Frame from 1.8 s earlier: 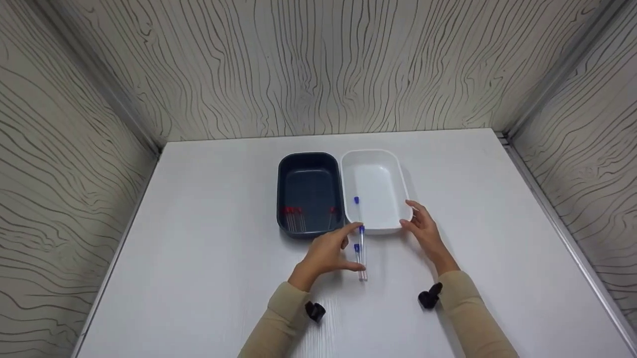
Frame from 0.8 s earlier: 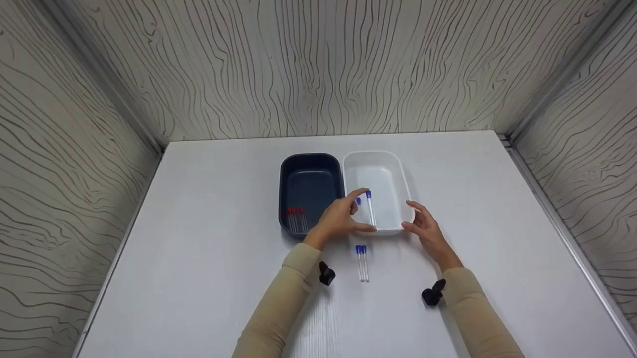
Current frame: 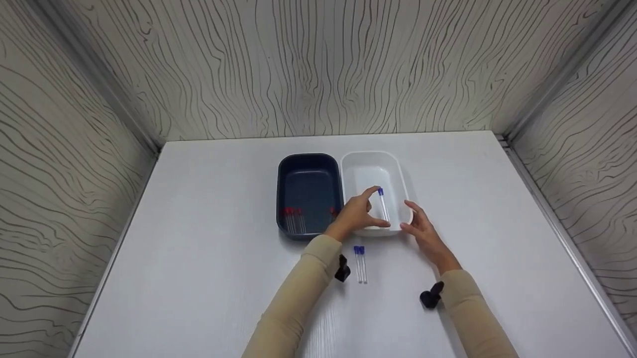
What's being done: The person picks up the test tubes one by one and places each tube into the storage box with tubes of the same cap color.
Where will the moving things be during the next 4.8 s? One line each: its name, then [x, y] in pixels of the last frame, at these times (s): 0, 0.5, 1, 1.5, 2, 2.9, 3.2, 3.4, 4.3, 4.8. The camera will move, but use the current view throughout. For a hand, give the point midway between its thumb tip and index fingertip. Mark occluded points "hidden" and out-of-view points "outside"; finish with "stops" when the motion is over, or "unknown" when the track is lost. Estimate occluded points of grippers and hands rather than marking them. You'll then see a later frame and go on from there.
clear test tube with blue cap: [383, 206] [383, 207] [378, 211] [378, 212] [375, 219] stops
left hand: [392, 214] [392, 216] [387, 220] [386, 221] [387, 221] [394, 226] [393, 236] [393, 243] [370, 267] [366, 271]

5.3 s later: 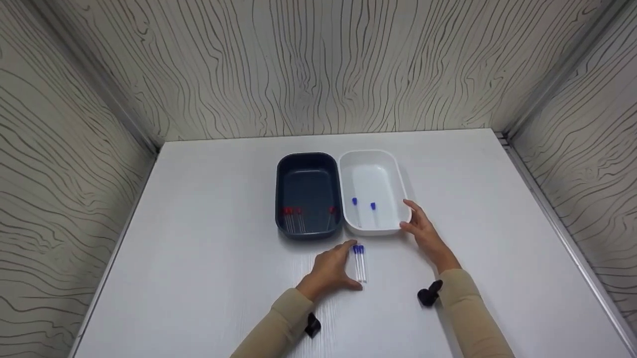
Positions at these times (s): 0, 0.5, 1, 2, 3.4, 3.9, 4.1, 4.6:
clear test tube with blue cap: [357, 264] [358, 264] [357, 262] [366, 251] [374, 210] stops
left hand: [366, 272] [365, 272] [366, 270] [375, 258] [382, 219] [382, 213] stops

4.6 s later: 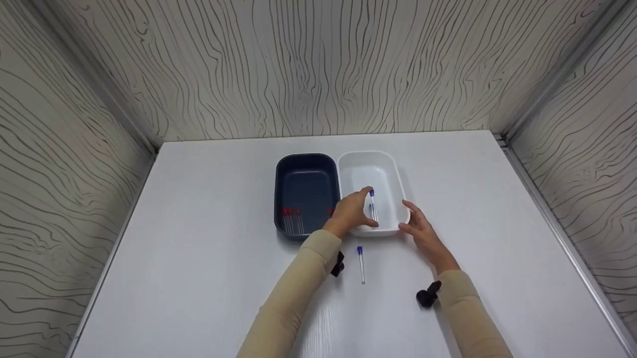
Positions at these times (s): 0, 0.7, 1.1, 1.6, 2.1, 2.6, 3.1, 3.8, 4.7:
clear test tube with blue cap: [373, 207] [375, 211] hidden hidden hidden [357, 219] stops
left hand: [382, 215] [383, 220] [383, 219] [385, 219] [387, 221] [390, 238] [383, 258] [374, 271] [372, 272]

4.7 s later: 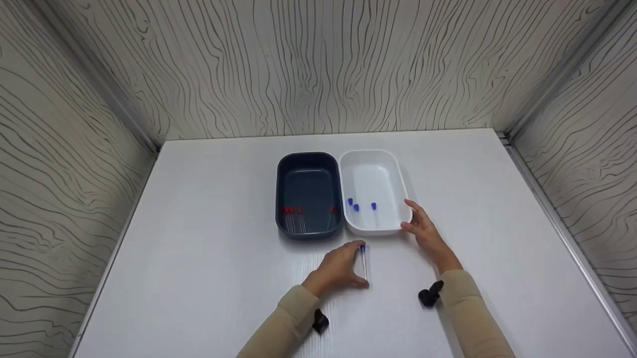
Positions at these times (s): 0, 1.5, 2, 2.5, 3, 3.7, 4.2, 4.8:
clear test tube with blue cap: [364, 264] [373, 233] [375, 224] [376, 215] [380, 208] [376, 208] [376, 209] hidden
left hand: [373, 271] [383, 242] [385, 232] [386, 223] [389, 217] stops

